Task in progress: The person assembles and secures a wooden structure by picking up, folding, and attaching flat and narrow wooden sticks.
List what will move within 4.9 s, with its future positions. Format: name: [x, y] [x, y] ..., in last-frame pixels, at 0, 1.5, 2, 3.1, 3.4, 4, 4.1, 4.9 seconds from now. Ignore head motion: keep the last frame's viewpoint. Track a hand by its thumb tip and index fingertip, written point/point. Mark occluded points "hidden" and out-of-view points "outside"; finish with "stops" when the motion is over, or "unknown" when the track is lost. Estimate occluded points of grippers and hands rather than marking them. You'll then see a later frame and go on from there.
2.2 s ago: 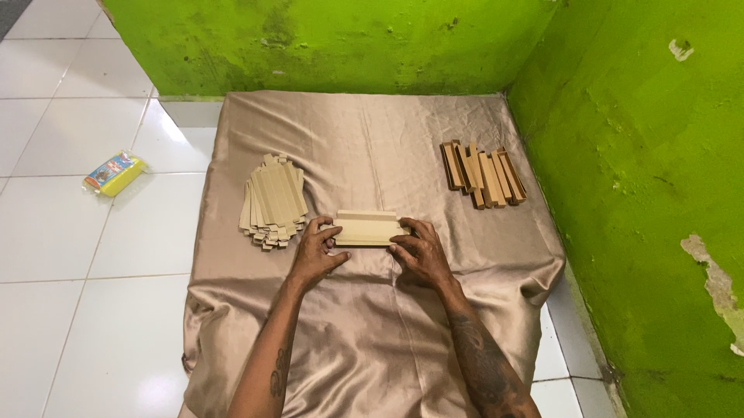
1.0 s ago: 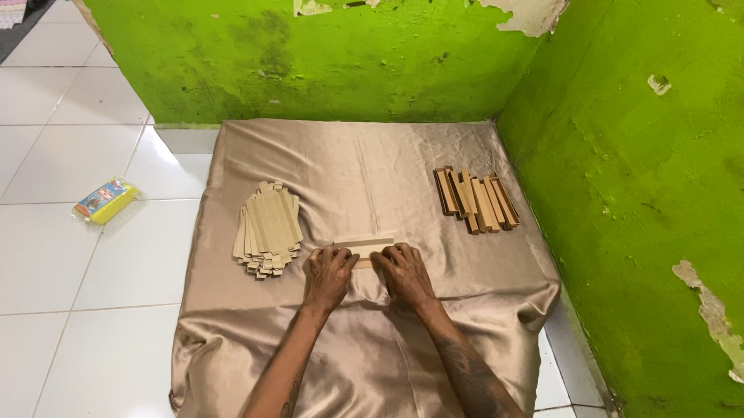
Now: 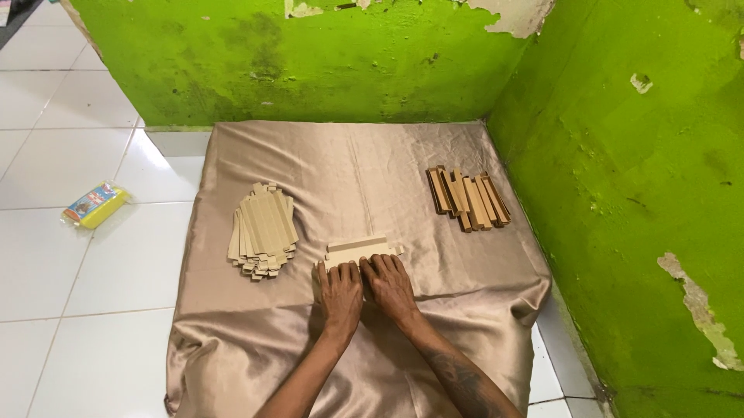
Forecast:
right hand: [367, 278]/[360, 264] [369, 279]/[362, 262] [375, 277]/[373, 256] [374, 277]/[372, 260] [374, 280]/[369, 259] [374, 279]/[373, 260] [373, 278]/[373, 259] [371, 258]/[370, 254]

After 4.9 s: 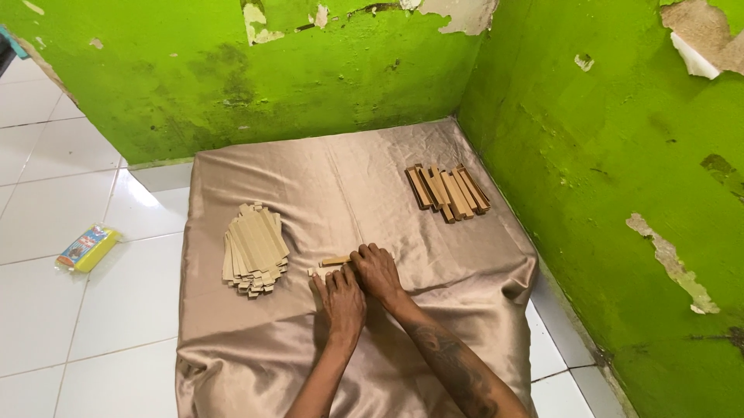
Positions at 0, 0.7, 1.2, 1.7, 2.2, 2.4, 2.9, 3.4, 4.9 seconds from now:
left hand: [355, 289]/[344, 268] [350, 282]/[342, 264] [344, 278]/[338, 264] [330, 270]/[328, 272] [329, 270]/[327, 272] [324, 273]/[326, 273] [318, 274]/[317, 276] [325, 270]/[329, 270] [336, 272]/[339, 266]
right hand: [355, 265]/[353, 261] [357, 261]/[352, 261] [357, 257]/[350, 259] [358, 260]/[354, 264] [366, 264]/[367, 263] [373, 269]/[376, 267] [376, 260]/[381, 259] [362, 265]/[362, 265] [363, 264]/[364, 260]

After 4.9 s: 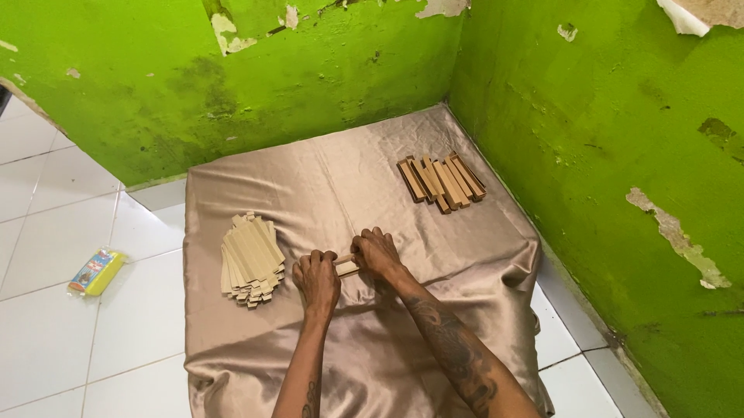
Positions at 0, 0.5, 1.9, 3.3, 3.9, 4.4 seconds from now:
left hand: [330, 268]/[334, 261] [328, 267]/[334, 267] [312, 276]/[325, 272] [327, 274]/[332, 277] [327, 275]/[334, 278] [329, 280]/[332, 277]
right hand: [356, 257]/[356, 253] [358, 260]/[361, 259] [374, 251]/[369, 255] [369, 258]/[368, 258] [369, 249]/[369, 260] [371, 255]/[372, 257]

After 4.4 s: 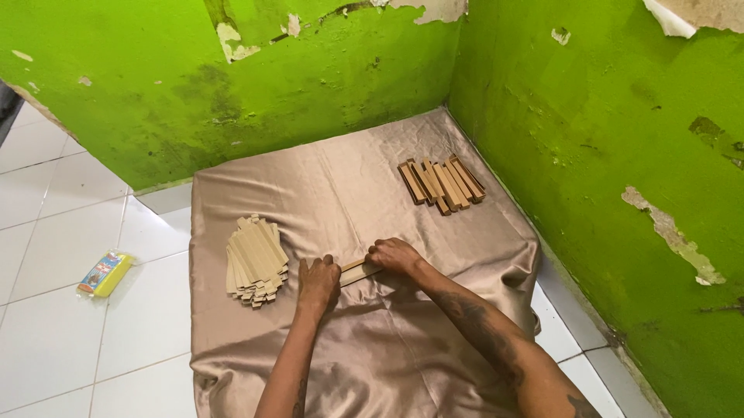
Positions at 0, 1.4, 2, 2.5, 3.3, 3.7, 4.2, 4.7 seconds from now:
tan cardboard box blank: [353, 273] [353, 262] [347, 264] stops
left hand: [333, 286]/[336, 282] [344, 280]/[342, 264] [337, 277]/[337, 272] [330, 271]/[336, 275] [339, 277]/[335, 271] [331, 274]/[336, 271] stops
right hand: [376, 260]/[376, 262] [368, 268]/[371, 260] [359, 273]/[360, 263] [364, 265]/[362, 262] [368, 263]/[367, 258] [364, 263]/[364, 259] stops

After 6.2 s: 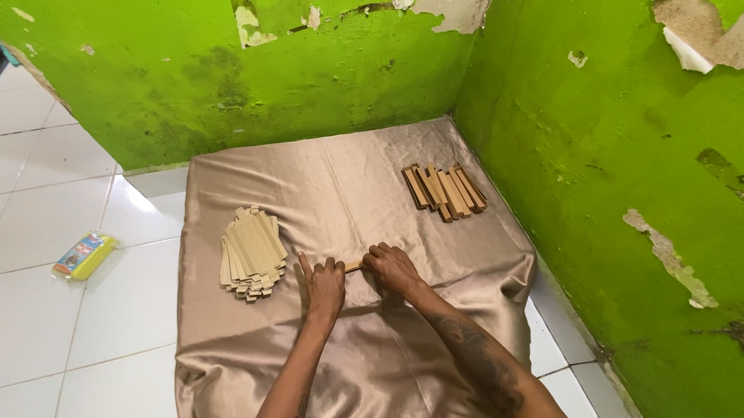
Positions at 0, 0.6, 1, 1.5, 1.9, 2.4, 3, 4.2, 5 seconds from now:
right hand: [364, 267]/[368, 265] [365, 267]/[369, 263] [367, 265]/[371, 264] [371, 263]/[369, 255] [366, 256]/[369, 256] [362, 265]/[371, 255] [361, 276]/[367, 265] [365, 267]/[371, 254] [367, 268]/[374, 245]

